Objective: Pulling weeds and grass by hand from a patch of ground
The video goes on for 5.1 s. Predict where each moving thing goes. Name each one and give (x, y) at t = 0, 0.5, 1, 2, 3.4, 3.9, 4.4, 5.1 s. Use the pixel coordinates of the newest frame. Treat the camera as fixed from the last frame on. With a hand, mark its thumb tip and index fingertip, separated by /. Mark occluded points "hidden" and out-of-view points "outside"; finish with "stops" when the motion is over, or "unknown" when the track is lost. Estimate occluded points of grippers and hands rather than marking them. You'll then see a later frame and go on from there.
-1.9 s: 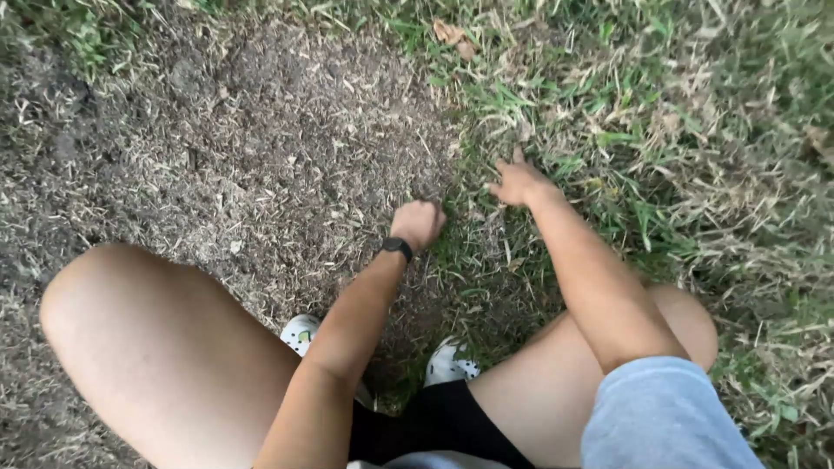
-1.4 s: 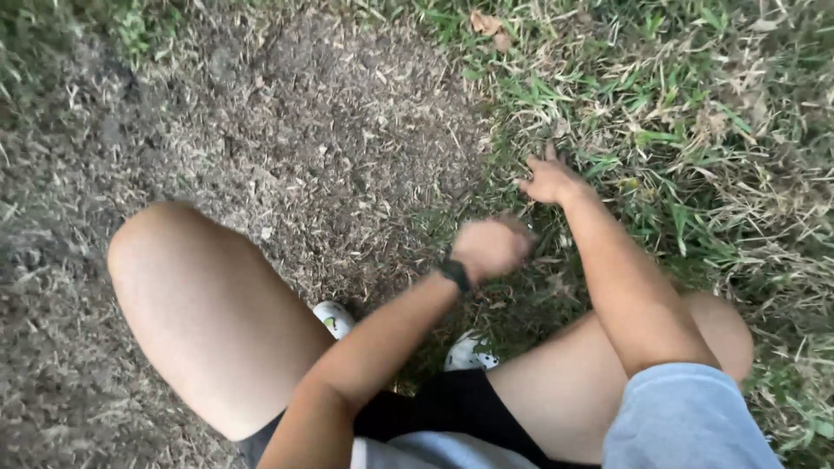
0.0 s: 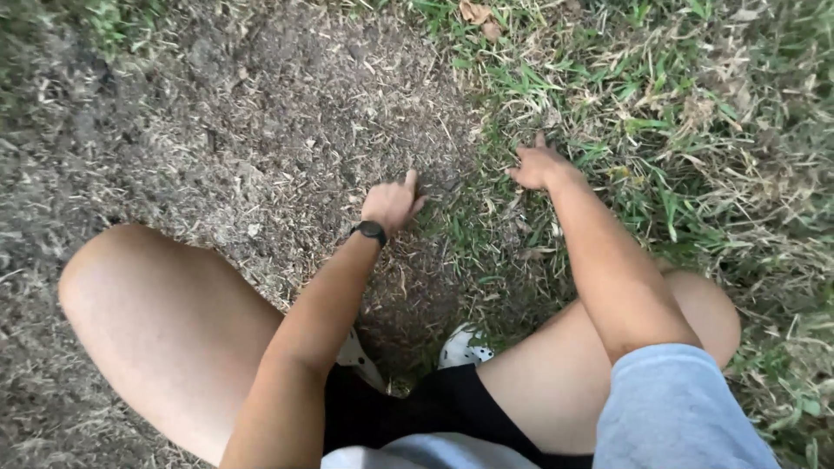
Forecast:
handful of dry grass: hidden hidden hidden hidden (430, 263) (423, 261) (484, 251) hidden
left hand: (424, 204)/(409, 187) (419, 258)/(414, 261) (466, 214)/(444, 199) (443, 210)/(444, 218) (416, 288)/(419, 280) (400, 282)/(401, 283) (462, 290)/(472, 231) (393, 283)/(390, 282)
right hand: (508, 174)/(520, 151) (477, 161)/(473, 155) (487, 228)/(482, 213) (470, 204)/(476, 178) (445, 214)/(450, 215) (442, 214)/(439, 220) (586, 158)/(575, 164) (390, 212)/(395, 221)

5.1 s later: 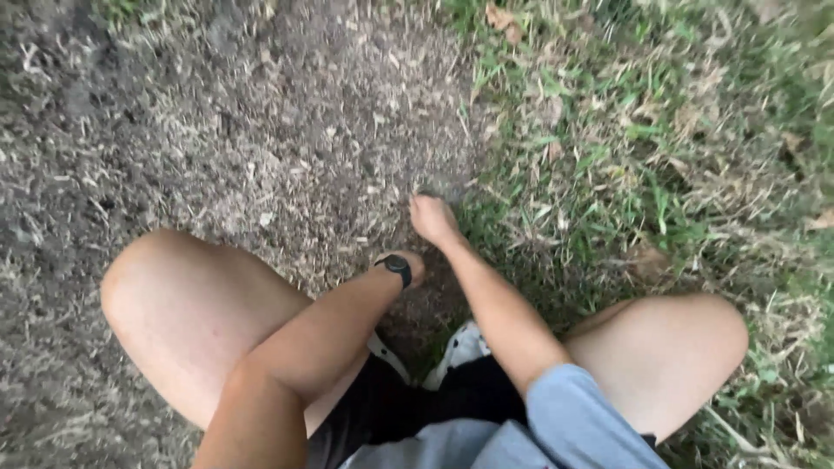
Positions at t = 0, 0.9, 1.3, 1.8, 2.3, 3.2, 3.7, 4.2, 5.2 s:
left hand: (404, 276)/(399, 275) (411, 185)/(403, 188) (414, 212)/(406, 216) (410, 247)/(406, 250) (405, 225)/(396, 227) (388, 238)/(386, 246) (482, 120)/(472, 123) (365, 210)/(366, 198) (396, 250)/(362, 200)
right hand: (406, 204)/(408, 214) (467, 241)/(472, 246) (452, 235)/(457, 220) (463, 244)/(462, 251) (449, 287)/(458, 292) (518, 230)/(503, 230) (526, 200)/(545, 158) (524, 195)/(547, 159) (451, 279)/(439, 250)

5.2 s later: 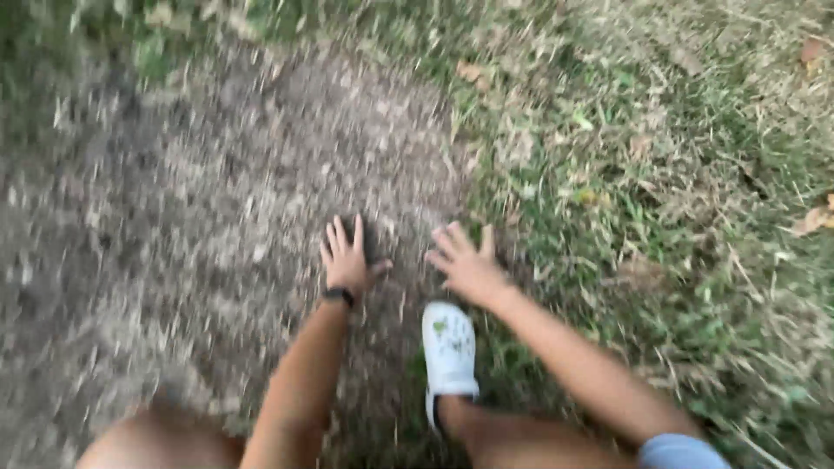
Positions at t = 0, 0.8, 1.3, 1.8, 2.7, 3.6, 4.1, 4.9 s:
left hand: (391, 266)/(357, 218) (538, 319)/(586, 304) (438, 252)/(441, 257) (461, 234)/(464, 254) (490, 262)/(496, 254) (468, 224)/(462, 237) (536, 302)/(547, 303) (469, 239)/(462, 240)
right hand: (447, 286)/(433, 257) (666, 225)/(679, 190) (456, 250)/(456, 241) (471, 251)/(469, 255) (491, 210)/(481, 203) (486, 225)/(482, 236) (649, 262)/(649, 267) (487, 214)/(494, 213)

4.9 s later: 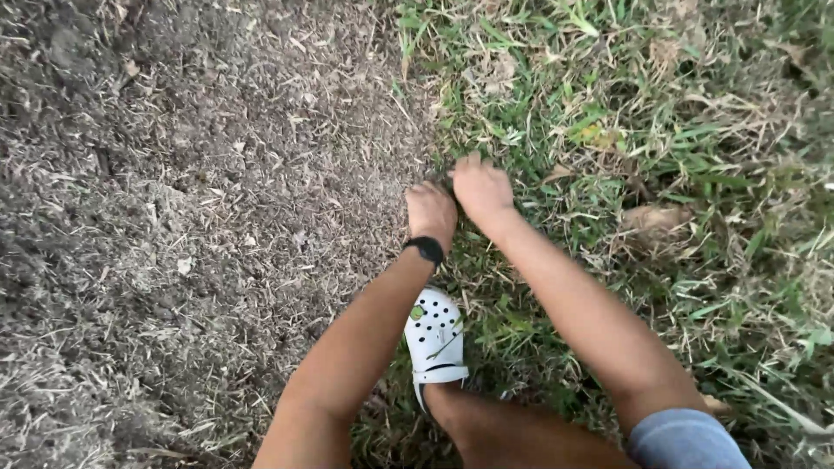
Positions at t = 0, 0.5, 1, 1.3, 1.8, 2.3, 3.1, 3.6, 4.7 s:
green grass tuft with roots: hidden hidden hidden hidden (445, 218) (454, 253) (471, 316) stops
left hand: (439, 205)/(432, 205) (534, 299)/(517, 308) (576, 372)/(527, 364) (431, 251)/(417, 249) (447, 235)/(440, 233) (518, 336)/(509, 324) (449, 214)/(451, 258) (461, 257)/(450, 273) (450, 220)/(449, 217)
right hand: (456, 174)/(465, 170) (517, 211)/(521, 210) (487, 199)/(486, 196) (433, 201)/(451, 209) (575, 161)/(567, 166) (438, 226)/(446, 212) (650, 190)/(652, 229) (470, 236)/(456, 213) (458, 212)/(473, 223)

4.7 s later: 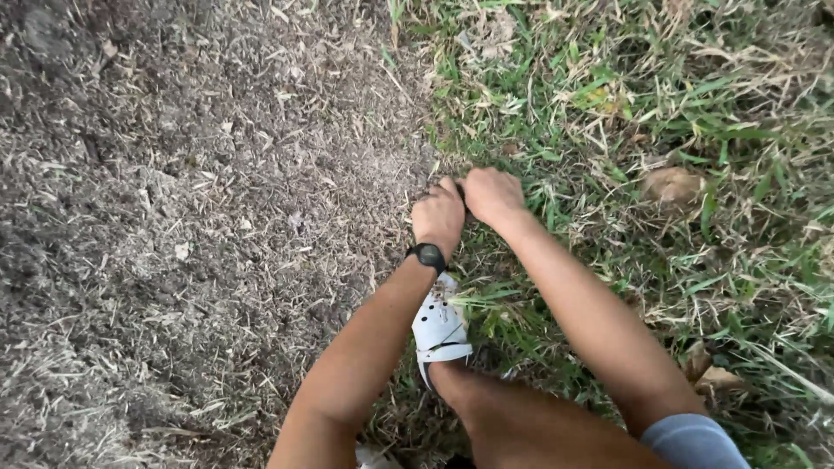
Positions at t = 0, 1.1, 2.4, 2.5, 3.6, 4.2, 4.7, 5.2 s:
left hand: (446, 198)/(446, 195) (456, 189)/(449, 186) (472, 204)/(463, 205) (476, 203)/(462, 205) (464, 199)/(458, 215) (469, 174)/(473, 196) (490, 193)/(490, 221) (514, 292)/(513, 273)
right hand: (455, 190)/(470, 200) (489, 175)/(477, 159) (474, 202)/(484, 217) (476, 226)/(484, 239) (479, 211)/(482, 210) (467, 196)/(471, 206) (487, 217)/(483, 223) (486, 176)/(505, 189)

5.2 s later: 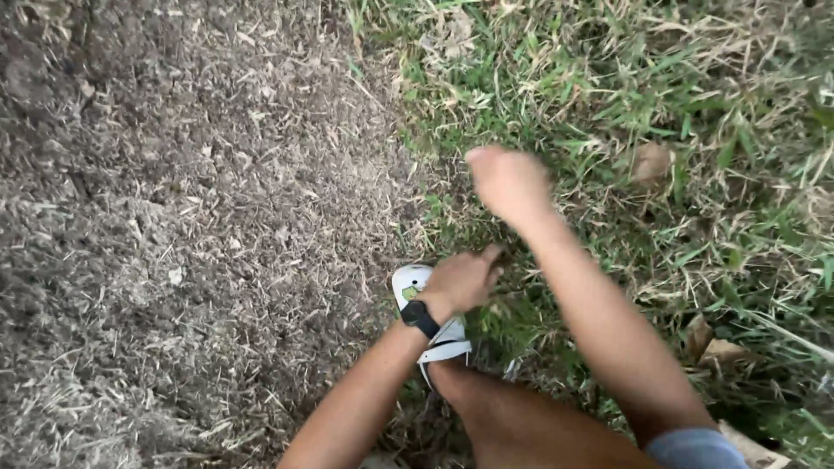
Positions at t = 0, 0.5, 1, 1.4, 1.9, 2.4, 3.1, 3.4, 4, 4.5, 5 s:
left hand: (503, 281)/(501, 263) (477, 258)/(479, 250) (419, 241)/(431, 233) (528, 296)/(548, 260) (354, 301)/(349, 297) (397, 247)/(387, 231) (323, 268)/(314, 226) (324, 255)/(322, 231) (383, 152)/(377, 134) (415, 169)/(397, 160) (412, 139)/(383, 136)
right hand: (463, 171)/(484, 181) (438, 183)/(454, 194) (648, 96)/(638, 123) (486, 210)/(479, 192) (524, 290)/(518, 260) outside (432, 167)/(397, 142) (417, 121)/(414, 101) (428, 83)/(435, 82) (408, 123)/(418, 112) (503, 51)/(503, 56)

